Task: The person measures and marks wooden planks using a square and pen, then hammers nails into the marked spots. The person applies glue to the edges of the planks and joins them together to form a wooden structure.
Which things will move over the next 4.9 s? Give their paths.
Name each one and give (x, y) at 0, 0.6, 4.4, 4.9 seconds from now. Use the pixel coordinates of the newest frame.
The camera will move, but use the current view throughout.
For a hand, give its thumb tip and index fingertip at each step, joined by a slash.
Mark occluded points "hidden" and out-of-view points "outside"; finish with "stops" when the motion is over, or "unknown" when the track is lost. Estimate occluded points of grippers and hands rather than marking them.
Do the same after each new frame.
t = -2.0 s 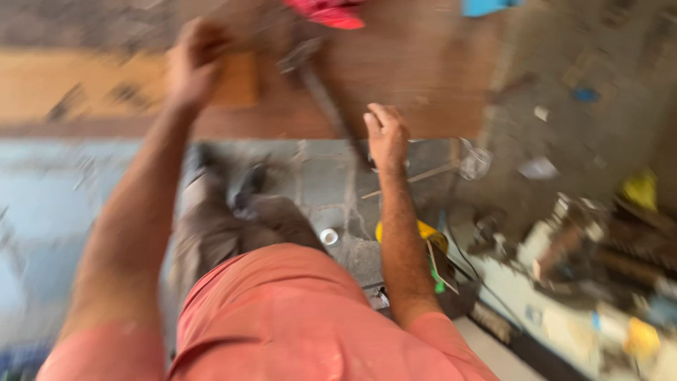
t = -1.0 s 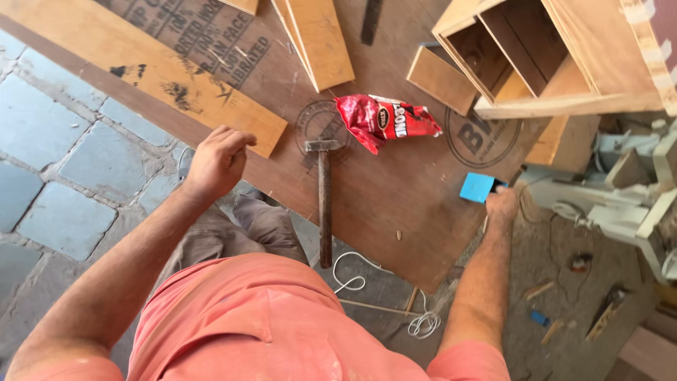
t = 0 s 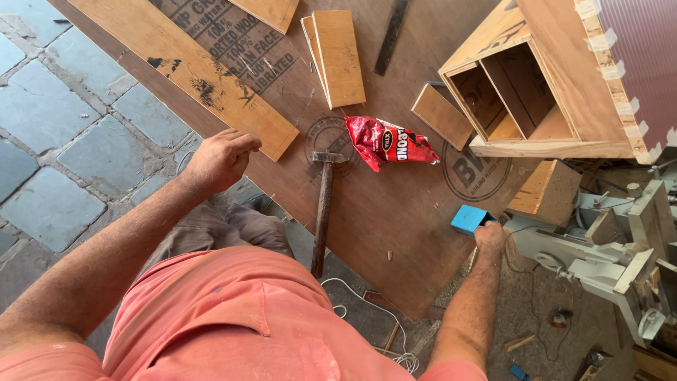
hammer with wooden handle: (324, 206) (324, 206) (349, 106) (363, 125)
right hand: (479, 228)/(481, 227) (478, 223)/(481, 222) (332, 150)/(354, 129) (342, 162)/(364, 146)

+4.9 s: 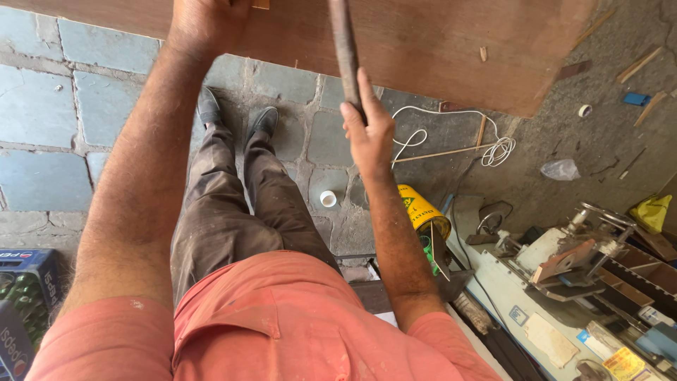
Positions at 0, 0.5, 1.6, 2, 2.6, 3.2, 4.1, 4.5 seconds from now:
hammer with wooden handle: (345, 51) (391, 82) (366, 142) stops
long plywood plank with black print: (261, 4) (261, 4) (261, 4) (131, 64) (156, 56) (95, 1) (180, 70) (181, 54)
right hand: (343, 105)/(363, 69) (397, 117)/(406, 99) (277, 114)/(303, 70) (280, 109)/(288, 53) (291, 89)/(293, 26) (266, 116)/(315, 38) (197, 160)/(171, 108) (244, 155)/(185, 103)

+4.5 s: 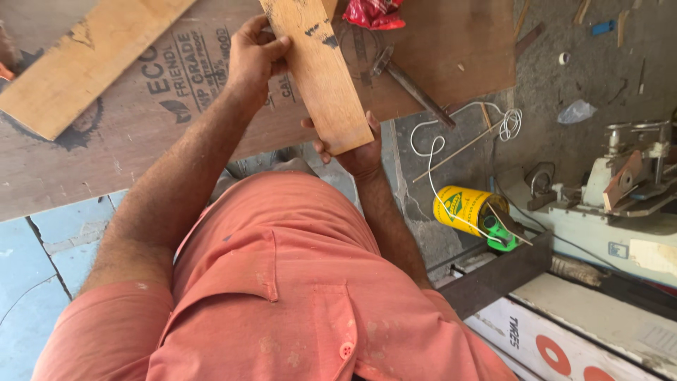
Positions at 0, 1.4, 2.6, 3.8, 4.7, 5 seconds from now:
long plywood plank with black print: (315, 64) (336, 10) (317, 17) (265, 7) (295, 18) outside
short plywood piece: hidden (254, 31) (293, 75) (286, 115) (229, 124) (218, 122)
left hand: (284, 38)/(278, 16) (238, 35)/outside (283, 78)/(284, 67) (285, 118)/(286, 101) (230, 132)/(231, 118) (212, 133)/(211, 117)
right hand: (374, 109)/(322, 100) (373, 100)/(362, 82) (333, 107)/(342, 74) (310, 74)/(311, 52) (315, 93)/(319, 74) (316, 84)/(323, 68)

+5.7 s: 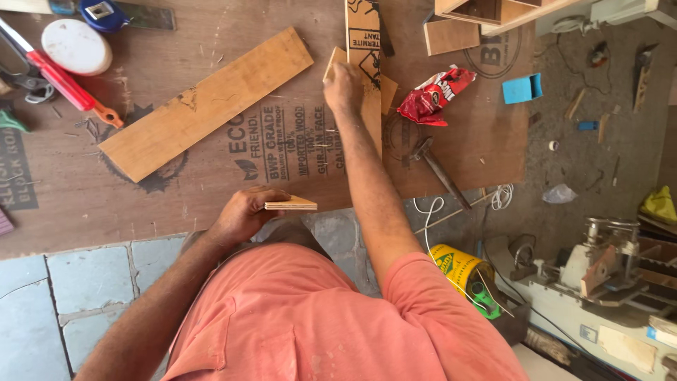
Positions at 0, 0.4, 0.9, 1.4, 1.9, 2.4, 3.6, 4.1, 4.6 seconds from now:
long plywood plank with black print: (366, 74) (365, 92) (402, 90) (387, 95) stops
short plywood piece: (290, 203) (286, 187) (279, 182) (290, 188) (290, 188) (288, 190) (287, 176) (286, 168) (287, 169)
short plywood piece: (385, 92) (385, 92) (385, 92) (395, 74) (391, 74) (385, 58) hidden hidden hidden
left hand: (282, 212)/(286, 196) (277, 197)/(283, 181) (277, 192)/(281, 175) (289, 196)/(290, 179) (288, 196)/(291, 180) (285, 198)/(287, 181) (281, 188)/(277, 176) (273, 179)/(275, 159) (275, 176)/(276, 157)
right hand: (324, 79)/(333, 62) (354, 108)/(383, 72) (374, 97)/(396, 65) (354, 98)/(366, 52) (365, 78)/(363, 63) (383, 57)/(386, 41) unknown

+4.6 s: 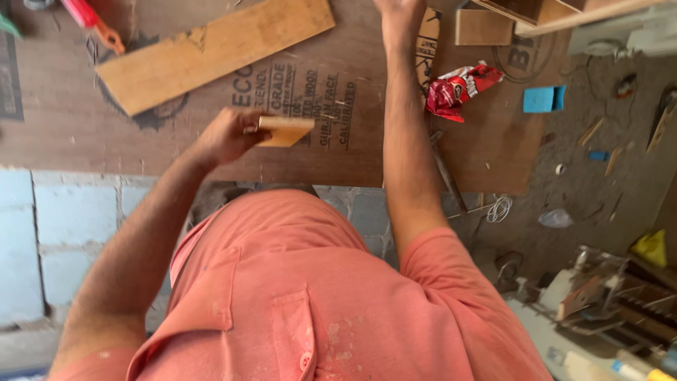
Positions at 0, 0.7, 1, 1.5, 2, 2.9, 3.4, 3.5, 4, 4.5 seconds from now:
short plywood piece: (284, 130) (307, 131) (294, 123) (266, 113) (276, 110) (304, 126) (300, 121) (303, 118) (309, 113) (313, 113)
red glue pouch: (461, 91) (461, 91) (461, 91) (469, 67) (457, 207) (374, 194) (346, 199) (350, 195) (337, 183) (315, 194)
left hand: (269, 135)/(274, 115) (298, 137)/(306, 125) (287, 131)/(294, 121) (257, 121)/(262, 108) (268, 118)/(270, 104) (301, 122)/(302, 112) (295, 129)/(290, 115) (293, 132)/(292, 114) (291, 128)/(290, 117) (294, 128)/(287, 118)
right hand: (377, 1)/outside (446, 170)/(458, 166) (477, 103)/(478, 103) (468, 59)/(472, 52) (450, 208)/(456, 179) (387, 164)/(402, 154) (350, 165)/(379, 118) (348, 144)/(366, 121) (342, 130)/(359, 118) (337, 131)/(354, 104)

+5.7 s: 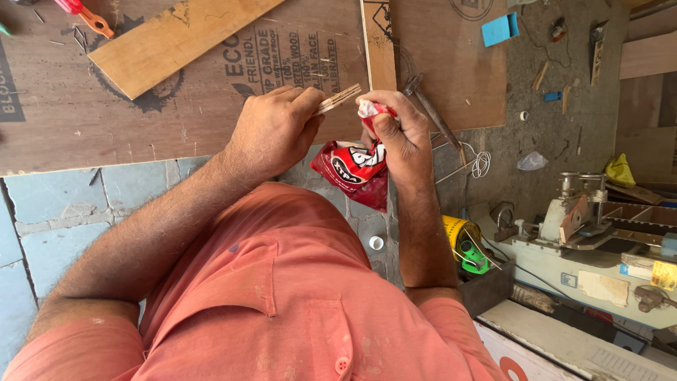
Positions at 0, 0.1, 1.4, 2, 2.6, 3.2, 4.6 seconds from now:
long plywood plank with black print: (380, 42) (380, 42) (380, 42) (380, 42) (380, 42) (380, 42) (383, 60)
short plywood piece: (336, 101) (340, 103) (340, 107) (338, 108) (330, 109) (319, 105) (330, 103)
red glue pouch: (358, 161) (356, 161) (398, 102) (400, 103) (393, 110) (411, 101) (442, 54)
left hand: (319, 118)/(310, 111) (323, 120)/(317, 108) (327, 122)/(319, 113) (315, 127)/(315, 110) (313, 119)/(321, 108) (306, 118)/(310, 102) (324, 111)/(326, 97)
right hand: (379, 120)/(363, 100) (380, 112)/(365, 102) (366, 108)/(369, 97) (384, 106)/(383, 93) (358, 119)/(362, 106) (418, 75)/(424, 77) (370, 117)/(402, 95)

